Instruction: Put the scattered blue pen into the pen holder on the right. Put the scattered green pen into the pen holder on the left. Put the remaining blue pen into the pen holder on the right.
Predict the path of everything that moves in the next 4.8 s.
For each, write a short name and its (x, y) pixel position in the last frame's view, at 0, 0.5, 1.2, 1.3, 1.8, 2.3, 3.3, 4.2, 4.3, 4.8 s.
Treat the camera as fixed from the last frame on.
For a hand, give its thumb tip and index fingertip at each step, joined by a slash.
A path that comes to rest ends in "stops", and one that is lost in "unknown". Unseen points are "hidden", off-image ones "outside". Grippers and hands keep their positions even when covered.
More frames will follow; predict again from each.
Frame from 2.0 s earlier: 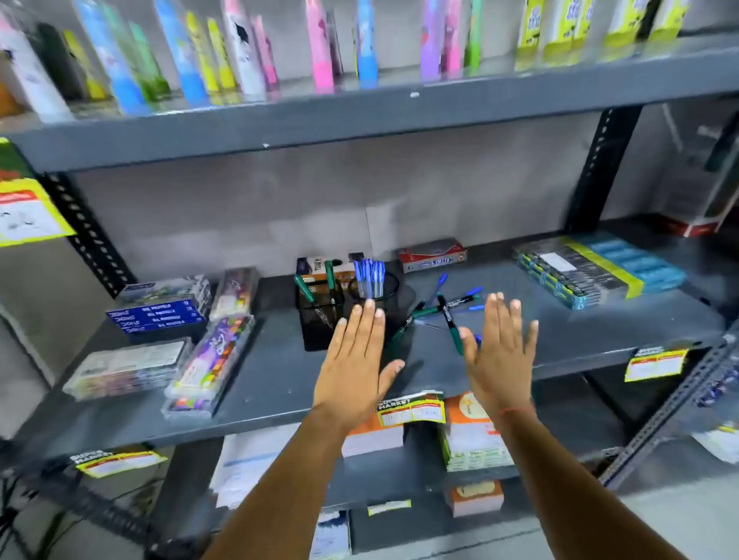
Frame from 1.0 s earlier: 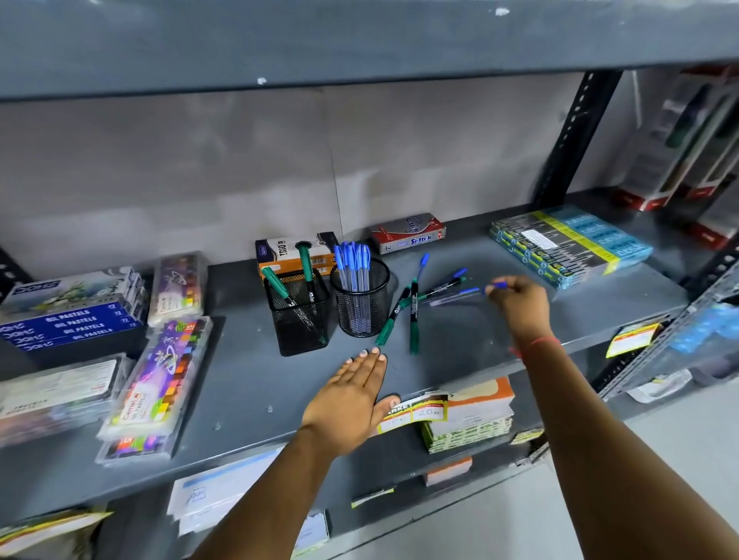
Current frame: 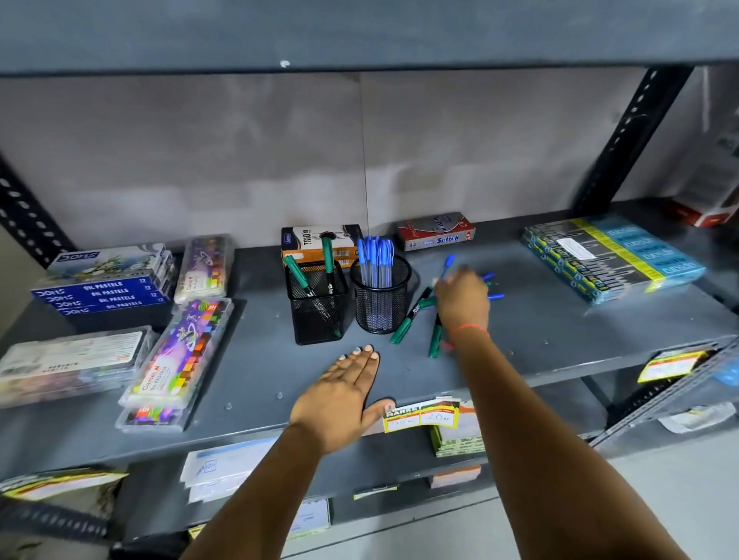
green marker pen: (438, 331) (471, 297) (332, 242) (325, 248) (314, 265) (314, 265) (314, 265) hidden hidden hidden
green marker pen: (411, 315) (411, 315) (411, 315) (411, 315) (411, 315) (407, 316) (339, 241) (316, 265) (316, 265) hidden
blue ballpoint pen: (493, 297) (493, 297) (493, 297) (493, 297) (493, 297) (493, 297) (493, 297) (493, 297) (493, 297) (469, 291)
left hand: (390, 401)/(377, 343) (386, 408)/(371, 346) (340, 413)/(327, 350) (339, 414)/(327, 351) (383, 397)/(365, 348) (392, 393)/(372, 340) (367, 387)/(344, 340) (380, 385)/(356, 337) (394, 382)/(373, 336) (410, 379)/(386, 333)
right hand: (439, 281)/(447, 285) (478, 302)/(477, 301) (334, 233)/(339, 198) (329, 235)/(330, 203) (422, 251)/(417, 241) (402, 317)/(426, 314) (350, 221)/(360, 195) (440, 278)/(449, 277) (453, 295)/(465, 291) (470, 304)/(479, 298)

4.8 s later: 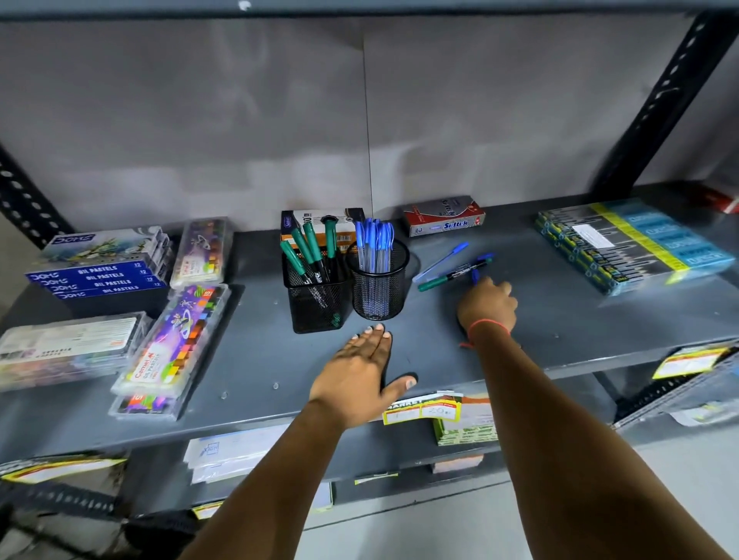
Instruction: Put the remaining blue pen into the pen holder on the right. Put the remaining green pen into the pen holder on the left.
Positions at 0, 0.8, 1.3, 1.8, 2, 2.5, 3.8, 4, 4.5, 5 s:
blue ballpoint pen: (476, 281) (388, 221) (386, 235) hidden hidden hidden hidden hidden hidden hidden
green marker pen: (453, 275) (453, 275) (453, 275) (453, 275) (450, 271) (472, 294) (316, 237) stops
blue ballpoint pen: (465, 266) (465, 266) (465, 266) (465, 266) (465, 266) (465, 266) (465, 266) (459, 263) (448, 258) (448, 268)
left hand: (411, 372)/(388, 323) (399, 364)/(377, 321) (401, 363)/(378, 320) (400, 364)/(378, 319) (400, 365)/(378, 320) (401, 366)/(379, 322) (371, 367)/(354, 324) (375, 372)/(357, 324) (368, 373)/(355, 321) (369, 376)/(356, 324)
right hand: (476, 294)/(487, 287) (395, 235)/(387, 243) (399, 243)/(399, 241) (446, 258)/(447, 252) (441, 275)/(450, 274) (466, 297)/(465, 288) (378, 219)/(376, 224) (435, 254)/(438, 251) (419, 275)/(431, 269) (445, 292)/(446, 282)

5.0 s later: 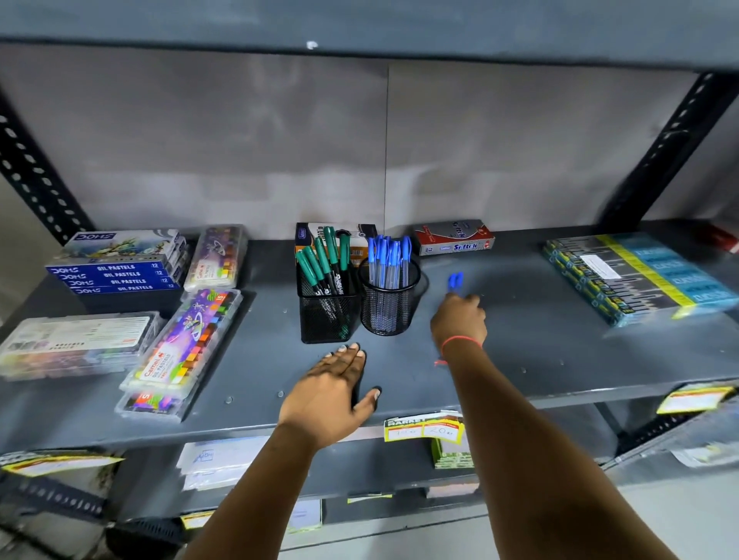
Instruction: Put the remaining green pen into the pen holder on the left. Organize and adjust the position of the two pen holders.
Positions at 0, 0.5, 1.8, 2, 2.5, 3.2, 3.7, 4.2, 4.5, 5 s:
blue ballpoint pen: (451, 289) (447, 318) (443, 232) (406, 251) hidden hidden hidden hidden hidden hidden
blue ballpoint pen: (458, 289) (451, 315) (452, 348) (451, 339) (447, 317) (429, 228) (399, 255) hidden hidden hidden
left hand: (375, 390)/(364, 337) (376, 391)/(363, 341) (378, 395)/(368, 345) (377, 397)/(368, 346) (380, 409)/(363, 368) (372, 399)/(352, 383) (374, 403)/(354, 382) (374, 412)/(365, 357) stops
right hand: (453, 312)/(454, 302) (454, 333)/(454, 322) (424, 251)/(423, 255) (409, 267)/(411, 272) (450, 317)/(458, 314) (422, 242)/(423, 247) (400, 263)/(408, 259) (296, 258)/(313, 216) (291, 261)/(309, 239) (325, 235)/(315, 230)

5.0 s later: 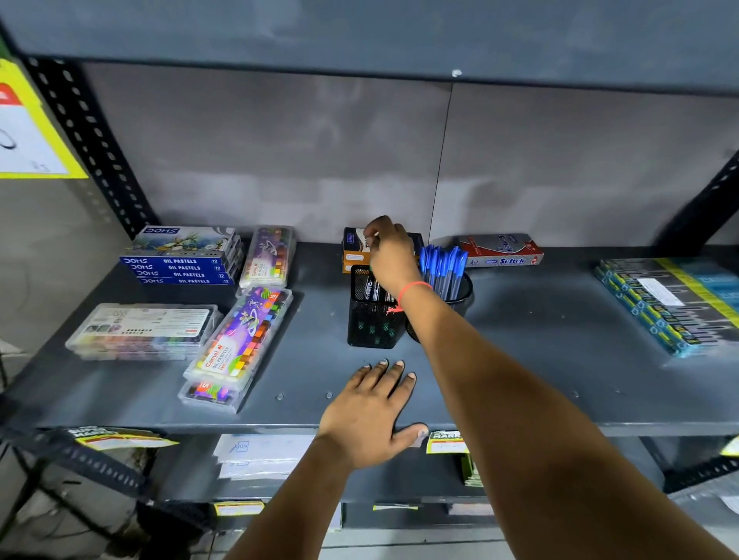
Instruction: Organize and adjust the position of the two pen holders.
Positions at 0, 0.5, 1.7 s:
left hand: (424, 424)/(412, 367) (424, 424)/(414, 367) (402, 329)/(348, 306)
right hand: (381, 243)/(369, 237) (364, 253)/(378, 227) (412, 327)/(451, 295)

